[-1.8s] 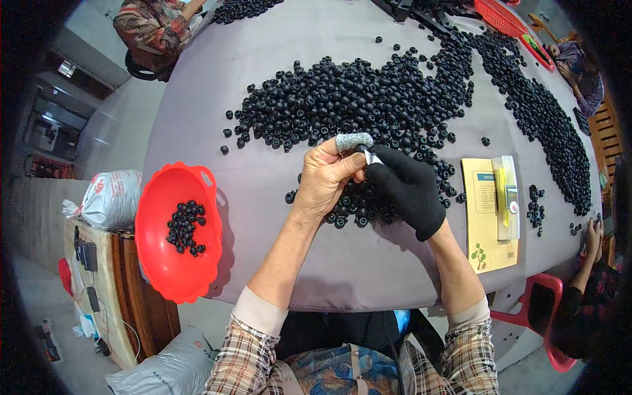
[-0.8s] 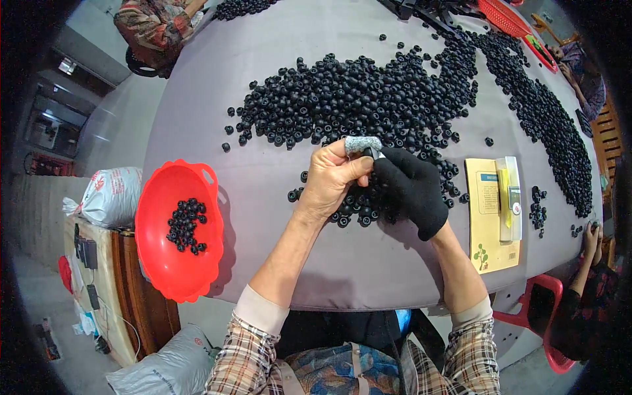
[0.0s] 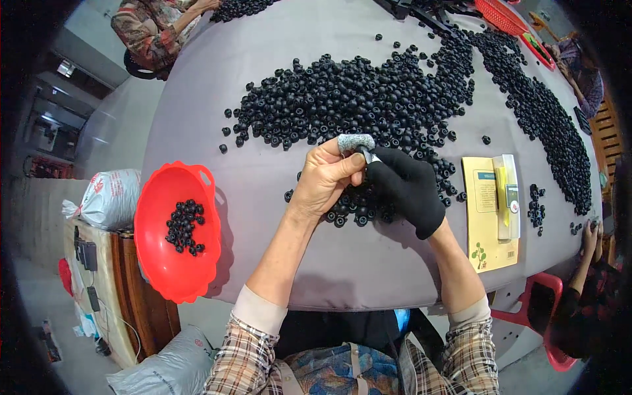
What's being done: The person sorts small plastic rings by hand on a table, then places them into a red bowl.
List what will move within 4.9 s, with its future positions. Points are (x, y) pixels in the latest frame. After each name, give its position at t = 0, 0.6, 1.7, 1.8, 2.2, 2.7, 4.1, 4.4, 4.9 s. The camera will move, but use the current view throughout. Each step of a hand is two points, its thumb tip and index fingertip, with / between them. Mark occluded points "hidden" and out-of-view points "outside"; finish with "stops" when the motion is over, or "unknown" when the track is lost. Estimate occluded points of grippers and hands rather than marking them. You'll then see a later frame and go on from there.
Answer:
small metal trimming knife: (371, 157) (388, 135) (403, 126) (400, 125) (399, 129) (388, 141) (372, 152) (380, 148) (369, 161)
small black plastic ring: (359, 151) (333, 153) hidden hidden hidden hidden hidden hidden hidden
left hand: (363, 156)/(368, 143) (334, 159)/(340, 147) (321, 184)/(307, 157) (326, 174)/(310, 146) (322, 147)/(315, 128) (324, 162)/(314, 156) (353, 163)/(356, 153) (353, 158)/(357, 144) (357, 161)/(362, 152)
right hand: (373, 167)/(370, 154) (390, 146)/(391, 134) (403, 135)/(409, 124) (402, 136)/(406, 125) (400, 140)/(404, 129) (390, 151)/(393, 139) (374, 164)/(376, 149) (379, 161)/(381, 144) (368, 175)/(367, 157)

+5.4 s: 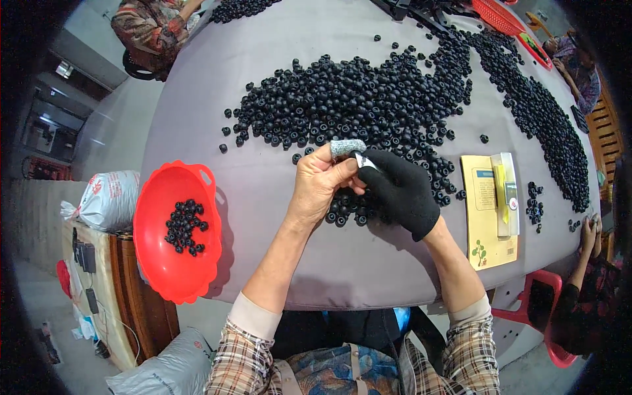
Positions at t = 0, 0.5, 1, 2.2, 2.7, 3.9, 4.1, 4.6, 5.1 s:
small metal trimming knife: (364, 162) (364, 161) (365, 162) (373, 150) (364, 161) (424, 121) hidden hidden hidden
small black plastic ring: (353, 156) (352, 156) (353, 156) (351, 152) (352, 155) (327, 132) (267, 112) (323, 133) (263, 123)
left hand: (357, 159)/(361, 149) (356, 158)/(360, 151) (356, 158)/(361, 152) (352, 155)/(358, 148) (353, 156)/(362, 149) (323, 133)/(328, 120) (269, 114)/(268, 102) (321, 136)/(326, 124) (265, 124)/(265, 116)
right hand: (367, 169)/(361, 161) (367, 169)/(362, 170) (367, 169)/(361, 169) (379, 159)/(375, 152) (366, 171)/(363, 160) (428, 117)/(407, 126) (450, 90)/(426, 89) (440, 126)/(423, 125) (439, 135)/(440, 111)

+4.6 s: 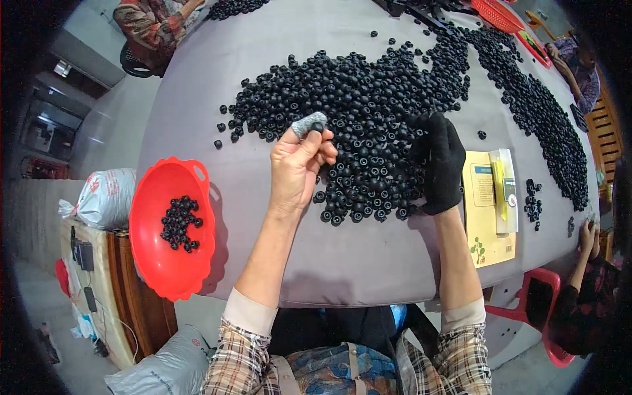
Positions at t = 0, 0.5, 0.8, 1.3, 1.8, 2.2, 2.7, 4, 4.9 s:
small metal trimming knife: hidden hidden hidden hidden hidden (363, 154) (361, 155) (392, 151) (402, 138)
small black plastic ring: (317, 127) (258, 118) (273, 118) (315, 128) (340, 139) (349, 146) (350, 148) (372, 162) (196, 219)
left hand: (315, 131)/(320, 119) (259, 120)/(259, 111) (273, 122)/(275, 112) (313, 131)/(315, 119) (337, 142)/(344, 134) (348, 149)/(355, 139) (350, 149)/(358, 139) (371, 165)/(380, 160) (204, 221)/(193, 202)
right hand: (435, 121)/(419, 120) (435, 131)/(436, 106) (433, 132)/(434, 108) (452, 122)/(437, 108) (414, 127)/(403, 126) (364, 164)/(357, 153) (363, 166)/(358, 153) (375, 155)/(375, 154) (395, 143)/(397, 127)

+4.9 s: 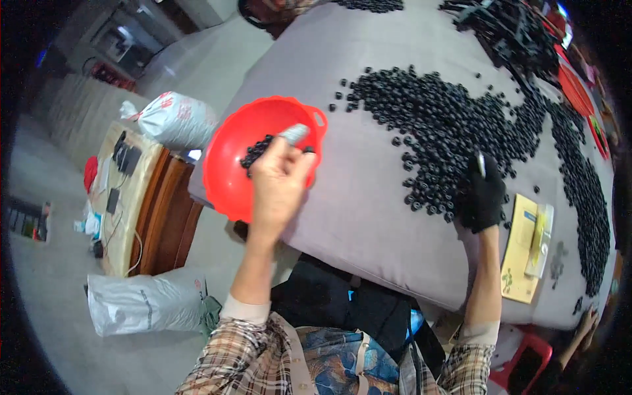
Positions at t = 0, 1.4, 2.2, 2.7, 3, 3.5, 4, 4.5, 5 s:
small metal trimming knife: (482, 164) (470, 149) (469, 155) (449, 155) (448, 154) (447, 154) (447, 154) (447, 154) (461, 149)
left hand: (315, 156)/(310, 136) (448, 150)/(454, 144) (451, 157)/(455, 155) (444, 144)/(450, 141) stops
right hand: (476, 165)/(480, 155) (460, 150)/(466, 140) (460, 157)/(463, 149) (449, 163)/(450, 150) (449, 164)/(450, 150) (449, 163)/(448, 153) (449, 162)/(447, 152) (449, 161)/(447, 153) (461, 158)/(458, 154)

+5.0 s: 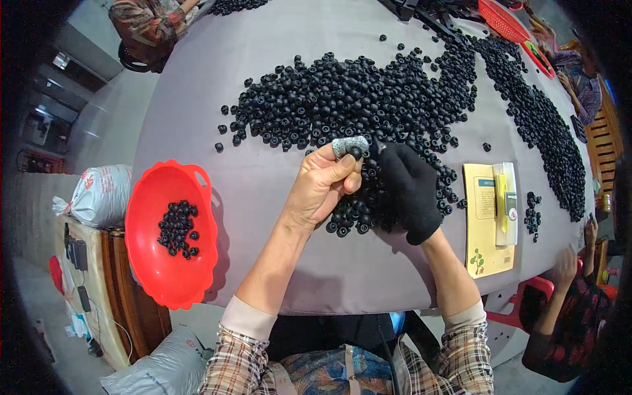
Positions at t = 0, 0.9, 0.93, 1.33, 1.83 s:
small metal trimming knife: (376, 146) (401, 147) (405, 147) (390, 145) (385, 147)
small black plastic ring: (354, 152) (299, 184) (280, 194) hidden hidden
left hand: (352, 156)/(361, 148) (302, 188)/(306, 170) (276, 198)/(276, 179) (227, 218)/(223, 199) (314, 178)/(314, 163)
right hand: (379, 160)/(375, 152) (384, 149)/(384, 146) (387, 149)/(386, 146) (380, 151)/(380, 140) (376, 157)/(378, 139)

